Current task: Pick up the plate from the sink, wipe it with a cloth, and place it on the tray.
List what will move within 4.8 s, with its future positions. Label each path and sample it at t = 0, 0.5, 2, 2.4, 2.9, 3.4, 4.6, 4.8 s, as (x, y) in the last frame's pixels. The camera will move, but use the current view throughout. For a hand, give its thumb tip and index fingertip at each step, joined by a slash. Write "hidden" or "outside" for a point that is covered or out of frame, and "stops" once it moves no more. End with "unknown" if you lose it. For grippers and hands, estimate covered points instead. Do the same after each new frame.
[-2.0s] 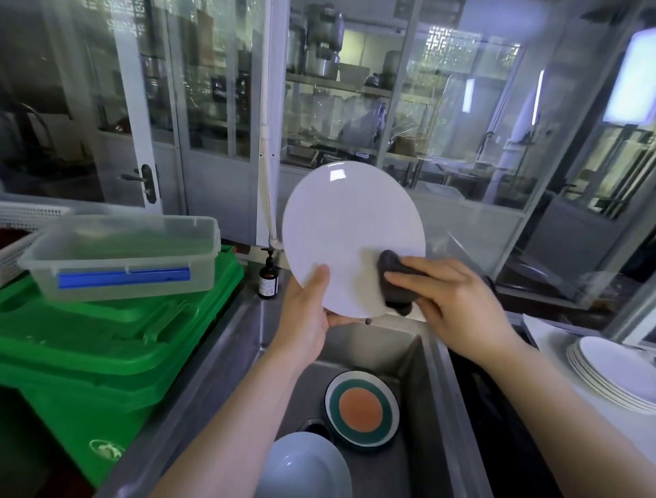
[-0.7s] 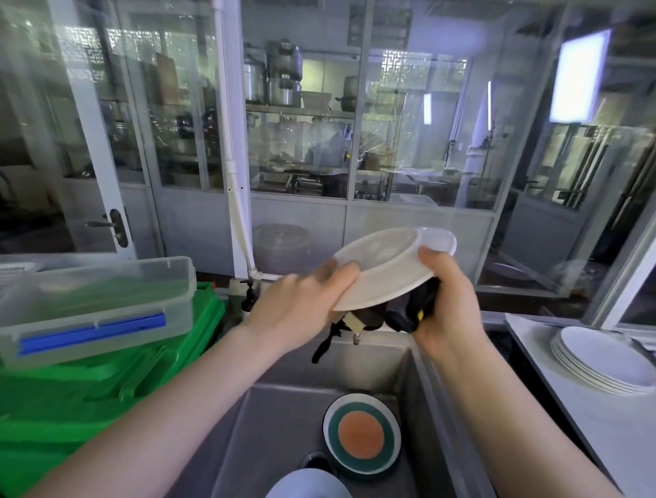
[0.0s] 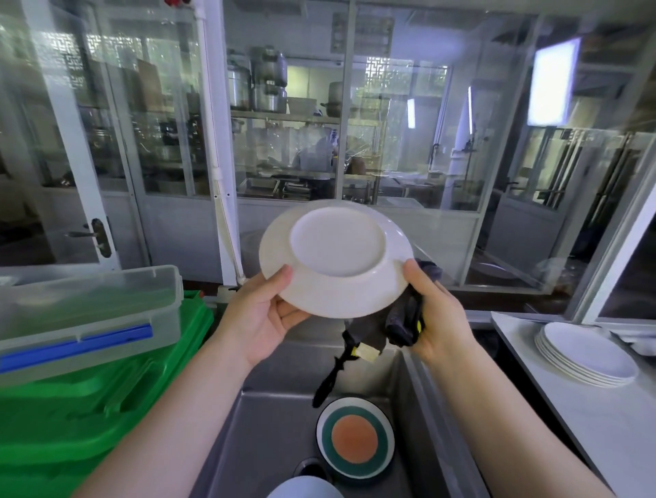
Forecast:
small white plate: (336, 258) (319, 230) (330, 266) (330, 268) (347, 275) (329, 265) (328, 290) (321, 249)
dark grey and yellow cloth: (395, 318) (354, 289) (364, 252) (356, 253) (386, 251) (412, 296) (423, 296) (407, 291)
left hand: (288, 270)/(300, 260) (311, 266)/(320, 255) (317, 292)/(327, 293) (321, 289)/(331, 293) (332, 300)/(339, 307) (303, 287)/(310, 282) (268, 280)/(283, 266) (273, 259)/(277, 242)
right hand: (402, 265)/(395, 266) (341, 291)/(348, 247) (366, 255)/(361, 219) (359, 257)/(347, 220) (379, 241)/(388, 202) (407, 277)/(408, 249) (425, 251)/(415, 256) (406, 269)/(405, 238)

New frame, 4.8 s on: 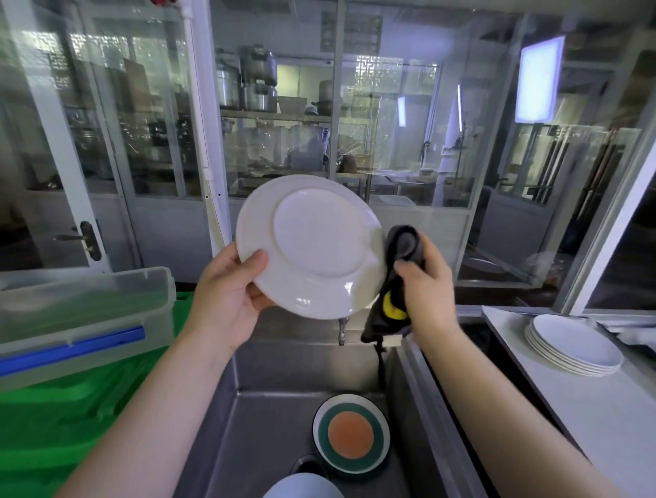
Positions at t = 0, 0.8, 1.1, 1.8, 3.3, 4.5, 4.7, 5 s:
small white plate: (312, 246) (350, 293) (362, 311) (390, 417) (431, 421) (562, 368) (595, 369) (599, 348)
dark grey and yellow cloth: (395, 284) (398, 314) (391, 324) outside outside stops
left hand: (264, 257)/(268, 240) (331, 309)/(340, 294) (360, 329)/(365, 322) (371, 423)/(382, 411) (421, 475)/(433, 461) (522, 373)/(519, 343) (559, 373)/(546, 346) (572, 352)/(575, 333)
right hand: (396, 264)/(394, 234) (393, 299)/(398, 266) (385, 303)/(391, 263) outside/(453, 457) (460, 433)/(443, 421) (608, 389)/(606, 361) (646, 387)/(635, 359) (639, 374)/(634, 348)

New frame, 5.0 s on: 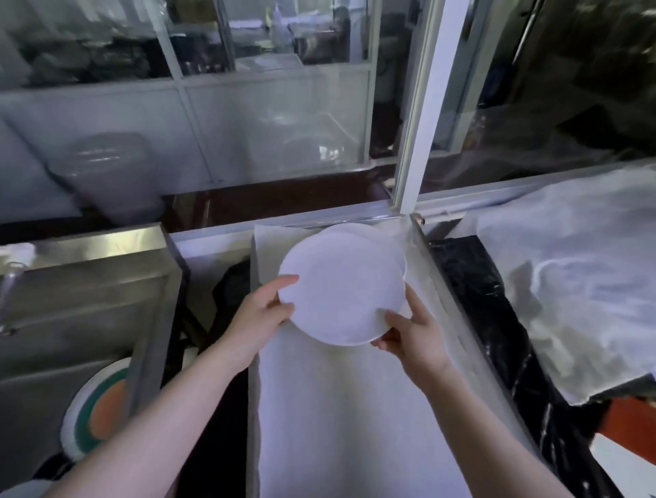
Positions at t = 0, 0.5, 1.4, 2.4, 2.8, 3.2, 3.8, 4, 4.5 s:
small white plate: (341, 287) (362, 261) (353, 256) stops
teal and orange plate: (104, 409) (104, 409) (104, 409) (104, 409) (104, 409) (104, 409) (104, 409) (107, 405) (75, 409)
left hand: (292, 305)/(299, 275) (300, 316)/(304, 292) (292, 371)/(299, 341) outside outside outside outside outside outside
right hand: (385, 317)/(386, 279) (392, 282)/(404, 255) (375, 329)/(375, 326) outside outside outside (127, 449)/(131, 458) (133, 447)/(134, 453) (107, 453)/(104, 445)

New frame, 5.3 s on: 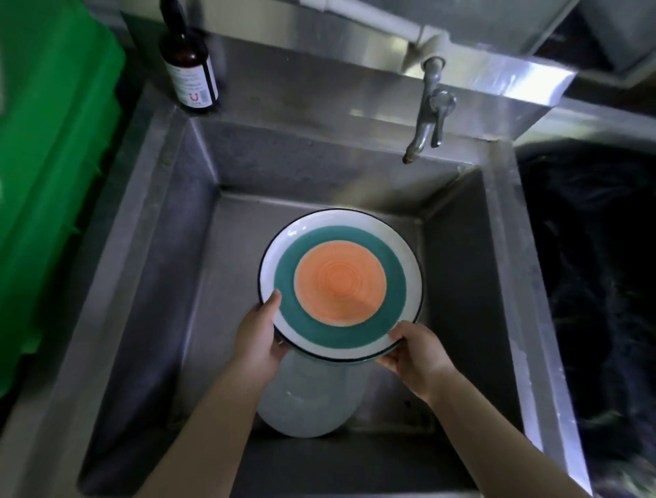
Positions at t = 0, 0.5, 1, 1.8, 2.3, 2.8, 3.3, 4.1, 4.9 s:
dark grey and yellow cloth: (512, 476) (512, 476) (512, 476) (512, 476) (512, 476) (512, 476) (512, 476) (504, 438) hidden
teal and orange plate: (339, 283) (392, 237) outside hidden hidden hidden (529, 319) (424, 425) hidden
left hand: (279, 290)/(288, 292) (287, 259)/(288, 247) (459, 239)/(493, 221) unknown
right hand: (387, 339)/(375, 322) (458, 316)/(446, 284) outside unknown

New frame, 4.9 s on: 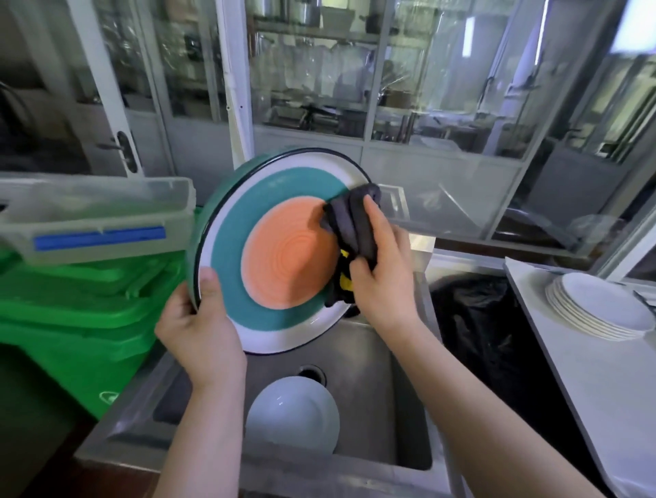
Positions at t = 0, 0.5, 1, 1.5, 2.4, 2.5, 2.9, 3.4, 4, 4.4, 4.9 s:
dark grey and yellow cloth: (351, 236) (338, 220) (341, 229) (336, 233) (304, 267) (280, 318) (374, 249) (304, 313) (392, 254) (427, 193) (358, 255)
teal and orange plate: (288, 252) (297, 263) (312, 268) (311, 269) (307, 265) (308, 260) (314, 258) (330, 253) (332, 228) (377, 140) (374, 95)
left hand: (202, 269)/(224, 290) (230, 272)/(248, 293) (243, 268)/(261, 286) (240, 262)/(260, 289) (233, 263)/(238, 293) (230, 264)/(254, 291) (238, 253)/(232, 308) (254, 248)/(273, 279) (270, 230)/(281, 261) (289, 146)/(291, 145) (295, 89)/(295, 88)
right hand: (364, 263)/(367, 198) (324, 219)/(360, 185) (344, 223)/(350, 183) (339, 230)/(341, 189) (307, 283)/(302, 243) (286, 328)/(258, 295) (377, 238)/(379, 203) (313, 318)/(281, 310) (405, 275)/(393, 260) (429, 200)/(448, 149) (355, 227)/(335, 198)

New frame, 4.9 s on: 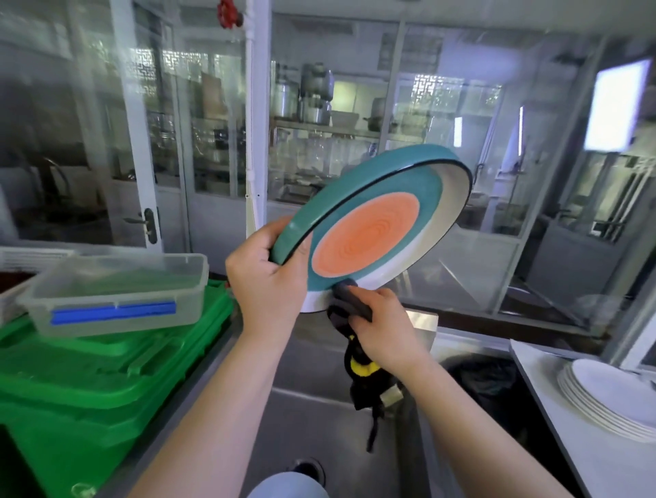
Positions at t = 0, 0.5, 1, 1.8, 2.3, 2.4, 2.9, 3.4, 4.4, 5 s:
dark grey and yellow cloth: (359, 344) (396, 245) (311, 321) (363, 293) (351, 339) (346, 342) (368, 350) (364, 360) (299, 237) (348, 311)
teal and orange plate: (369, 228) (346, 258) (331, 250) (347, 264) (320, 291) (322, 287) (329, 267) (321, 260) (273, 295) (269, 235)
left hand: (307, 221)/(307, 223) (287, 236)/(295, 266) (260, 233)/(263, 276) (292, 275)/(304, 268) (298, 287)/(305, 289) (311, 299)/(301, 284) (263, 239)/(273, 250) (267, 248)/(261, 238) (283, 314)/(276, 303) (223, 250)/(207, 223)
right hand: (356, 317)/(339, 289) (400, 235)/(422, 193) (315, 333)/(284, 317) (457, 251)/(368, 247) (381, 278)/(358, 285) (379, 282)/(358, 284) (391, 283)/(372, 279) (391, 289)/(368, 312) (279, 243)/(284, 220) (360, 266)/(361, 259)

